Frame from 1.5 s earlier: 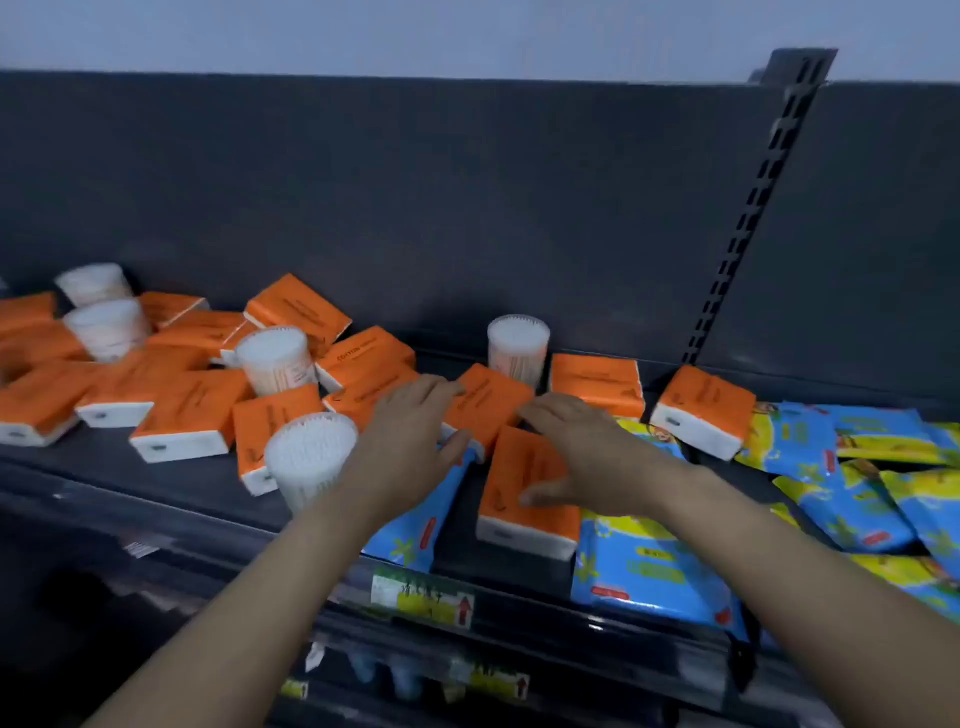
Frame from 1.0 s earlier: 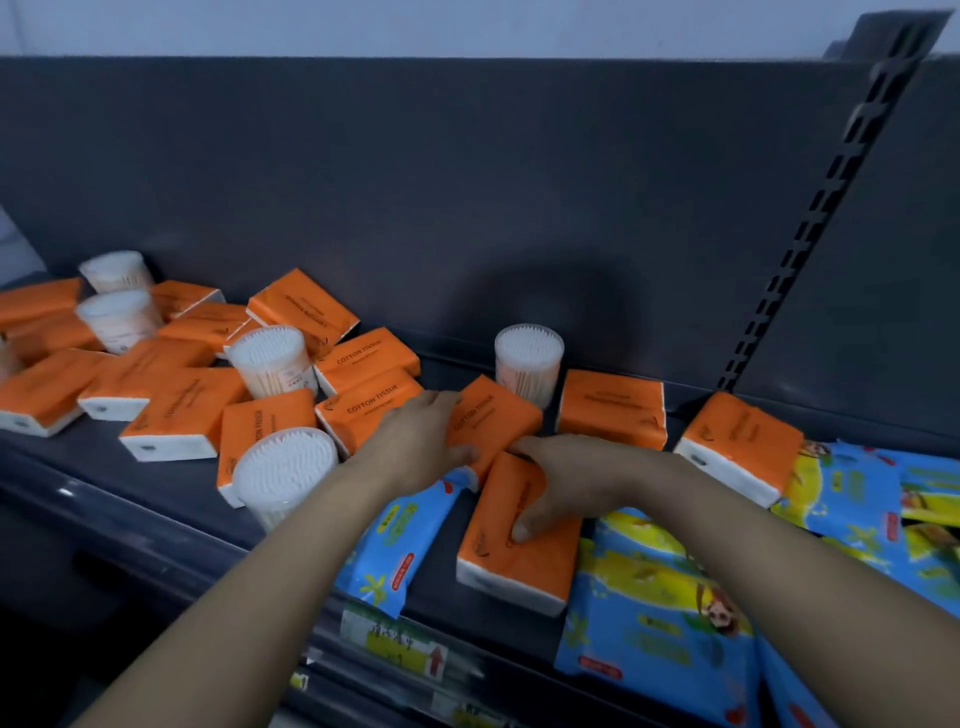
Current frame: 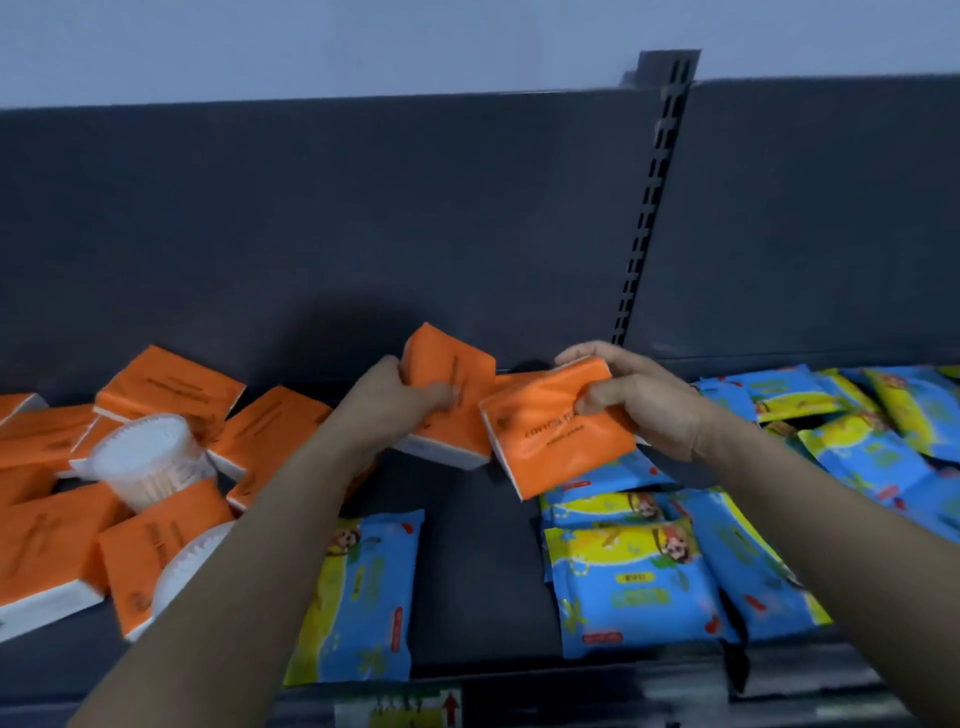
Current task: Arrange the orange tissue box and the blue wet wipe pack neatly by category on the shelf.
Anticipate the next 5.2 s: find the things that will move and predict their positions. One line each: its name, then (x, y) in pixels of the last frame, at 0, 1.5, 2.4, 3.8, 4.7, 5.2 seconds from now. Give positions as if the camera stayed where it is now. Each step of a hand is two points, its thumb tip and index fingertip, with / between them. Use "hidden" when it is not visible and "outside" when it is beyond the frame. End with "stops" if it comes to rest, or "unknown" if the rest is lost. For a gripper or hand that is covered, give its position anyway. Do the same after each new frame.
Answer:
orange tissue pack: (447, 393) outside outside (896, 348) stops
orange tissue pack: (558, 426) outside outside outside outside outside
left hand: (460, 387)/(426, 374) outside outside (891, 353)/(851, 307) outside outside
right hand: (586, 416)/(552, 370) outside outside outside outside outside

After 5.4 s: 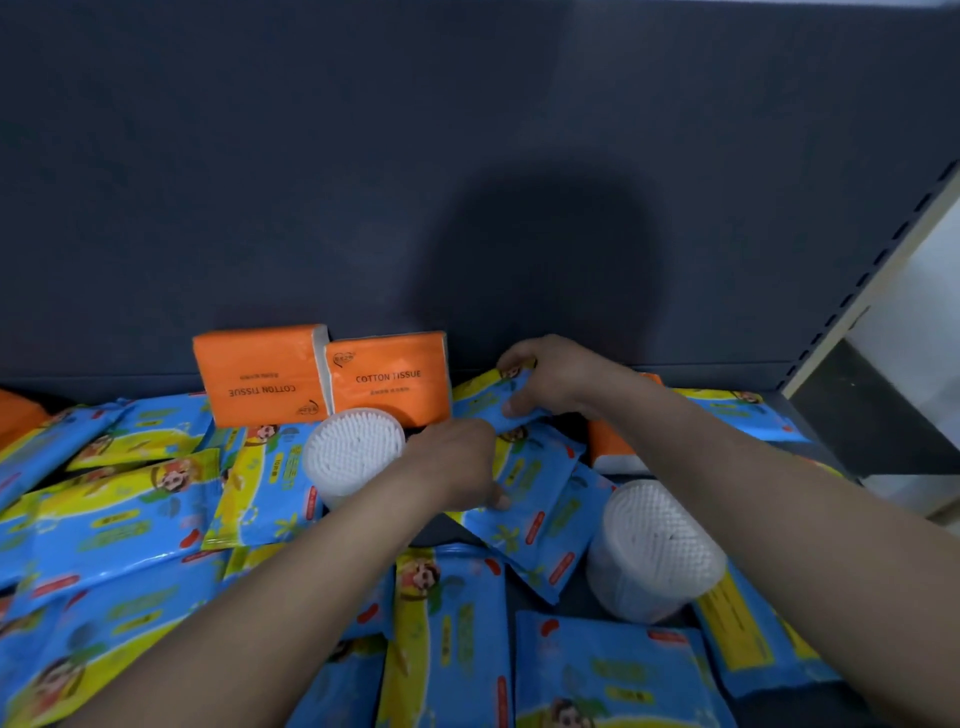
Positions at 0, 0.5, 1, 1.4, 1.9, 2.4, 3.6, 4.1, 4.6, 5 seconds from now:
blue wet wipe pack: (518, 488) (527, 442) (436, 391) outside outside outside outside outside outside outside
blue wet wipe pack: (498, 399) (568, 326) (558, 303) (36, 348) outside outside outside outside outside outside
left hand: (516, 498)/(486, 468) (521, 416)/(507, 391) (389, 329)/(383, 348) outside outside outside outside outside outside outside
right hand: (497, 407)/(495, 363) (591, 319)/(598, 308) (579, 241)/(553, 251) (137, 340)/(107, 312) outside outside outside outside outside outside

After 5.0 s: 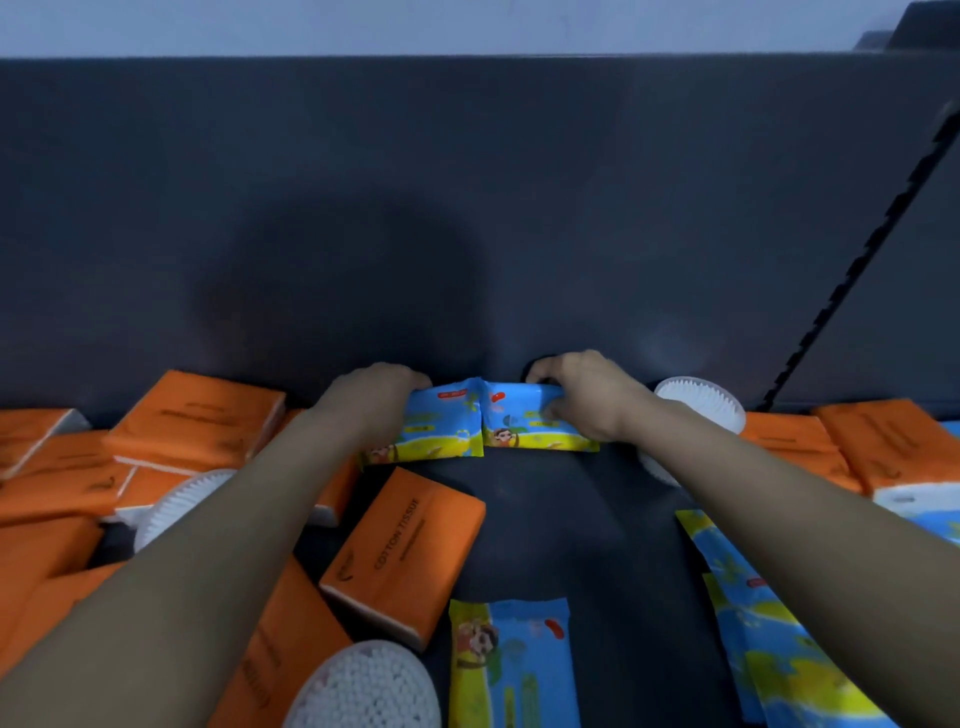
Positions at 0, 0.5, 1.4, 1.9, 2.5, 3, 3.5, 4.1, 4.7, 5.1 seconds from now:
orange tissue pack: (282, 638) (282, 638) (282, 638) (282, 638) (278, 657) (265, 643) (284, 646) (370, 485) outside outside
orange tissue pack: (405, 552) (405, 552) (405, 552) (405, 552) (412, 549) (403, 551) (384, 516) (577, 485) outside outside
blue wet wipe pack: (430, 423) (441, 419) (398, 486) (398, 486) (398, 486) (398, 486) (398, 486) (398, 486) (398, 486) hidden
blue wet wipe pack: (537, 417) (543, 418) (584, 457) (584, 457) (584, 457) (584, 457) (584, 457) (584, 457) (584, 457) hidden
left hand: (396, 414)/(435, 392) (408, 411)/(433, 384) (419, 397)/(427, 375) (364, 493)/(365, 475) (259, 655)/(223, 624) (277, 675)/(210, 606) (288, 683)/(246, 591) (302, 504)/(268, 479) outside outside
right hand: (551, 407)/(523, 391) (569, 391)/(551, 385) (530, 410)/(526, 387) (421, 507)/(421, 454) (408, 590)/(357, 470) (406, 564)/(391, 491) (405, 523)/(392, 458) (581, 501)/(601, 444) outside outside

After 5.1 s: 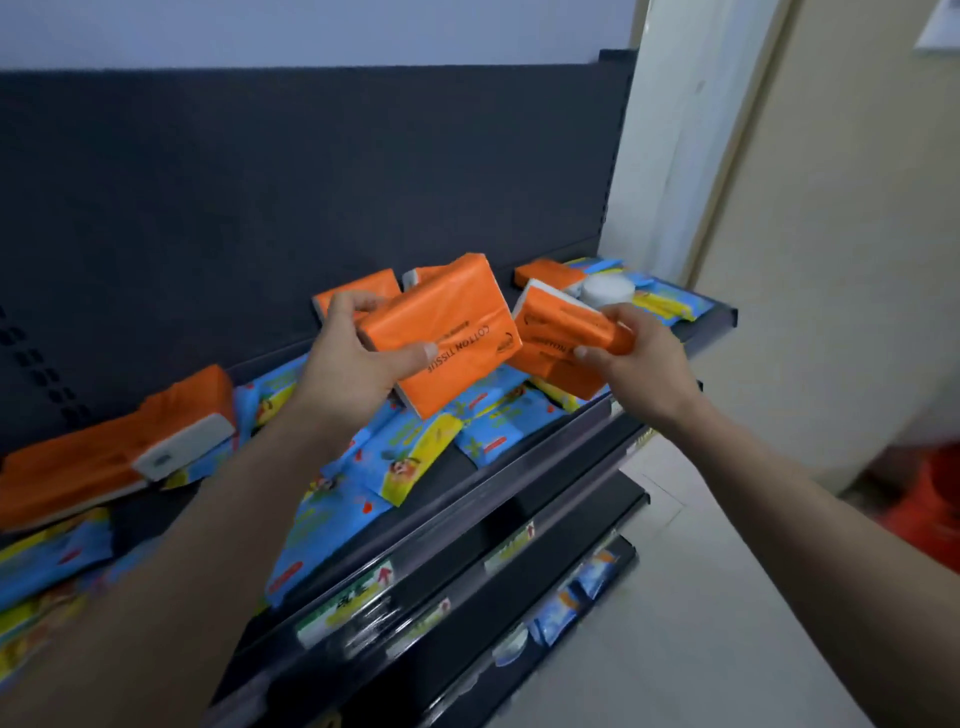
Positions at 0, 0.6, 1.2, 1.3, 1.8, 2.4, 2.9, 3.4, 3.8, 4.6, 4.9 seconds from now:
orange tissue pack: (425, 276) (425, 276) (425, 276) (425, 276) (425, 276) (425, 276) (425, 276) (477, 261) (486, 257) (512, 246) (512, 246)
orange tissue pack: (444, 333) (503, 215) (523, 225) (525, 229) (515, 239) (493, 257) (503, 250) (511, 275) (518, 270) (550, 249) (550, 249)
orange tissue pack: (567, 339) (592, 219) (559, 241) (557, 253) (552, 264) (546, 265) (540, 274) (536, 274) (538, 272) (562, 259) (562, 259)
orange tissue pack: (549, 275) (549, 275) (549, 275) (549, 275) (549, 275) (529, 242) (518, 255) (515, 251) (516, 250) (541, 238) (541, 238)
left hand: (433, 343)/(394, 303) (498, 231)/(473, 206) (513, 235)/(486, 220) (515, 240)/(488, 226) (502, 253)/(477, 235) (477, 272)/(454, 250) (495, 274)/(461, 264) (492, 291)/(467, 256) (501, 292)/(466, 258) (569, 323)/(535, 325) (569, 323)/(543, 325)
right hand: (576, 346)/(583, 325) (601, 218)/(614, 211) (563, 233)/(574, 244) (560, 244)/(570, 256) (548, 266)/(558, 267) (554, 267)/(546, 239) (553, 274)/(521, 243) (549, 275)/(525, 231) (551, 275)/(524, 228) (606, 280)/(605, 278) (624, 313)/(620, 288)

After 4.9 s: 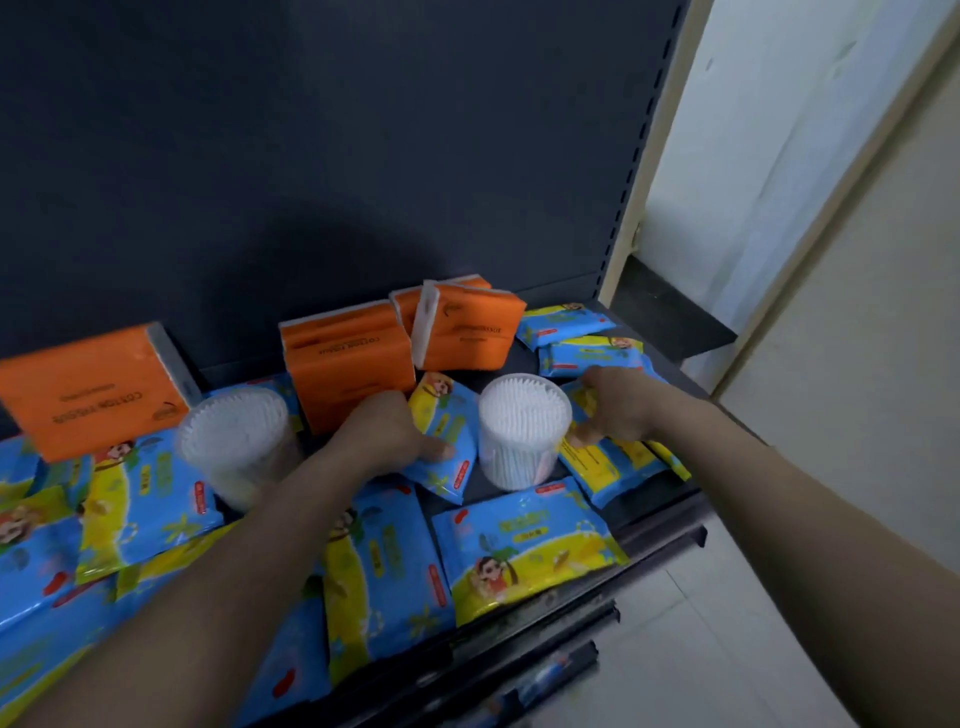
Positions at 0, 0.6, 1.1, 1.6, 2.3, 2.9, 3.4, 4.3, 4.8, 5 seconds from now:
blue wet wipe pack: (442, 435) (420, 447) (411, 390) outside hidden hidden hidden outside outside outside
blue wet wipe pack: (607, 453) (601, 447) (563, 293) (135, 529) hidden hidden hidden outside outside outside
left hand: (458, 447)/(421, 439) (419, 425)/(401, 435) (404, 377)/(373, 397) outside unknown
right hand: (566, 439)/(584, 382) (561, 433)/(590, 401) (565, 271)/(569, 263) (202, 460)/(147, 460) unknown

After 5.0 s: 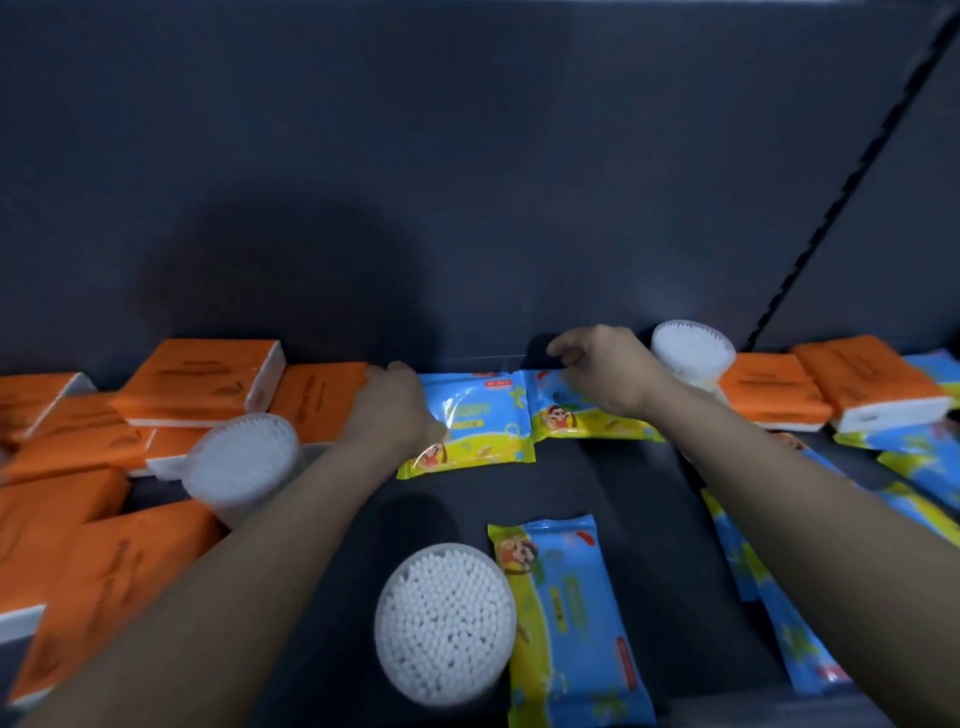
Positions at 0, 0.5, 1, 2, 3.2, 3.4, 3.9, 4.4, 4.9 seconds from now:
orange tissue pack: (199, 381) (199, 381) (199, 381) (202, 371) outside outside outside outside outside
orange tissue pack: (318, 401) (318, 401) (318, 401) (333, 382) outside outside outside outside outside
left hand: (443, 430)/(403, 384) (414, 404)/(400, 371) (151, 408)/(130, 382) (186, 353)/(181, 358) outside outside outside outside outside
right hand: (571, 368)/(550, 345) (514, 401)/(509, 376) (313, 398)/(333, 350) (305, 406)/(360, 368) outside outside outside outside outside

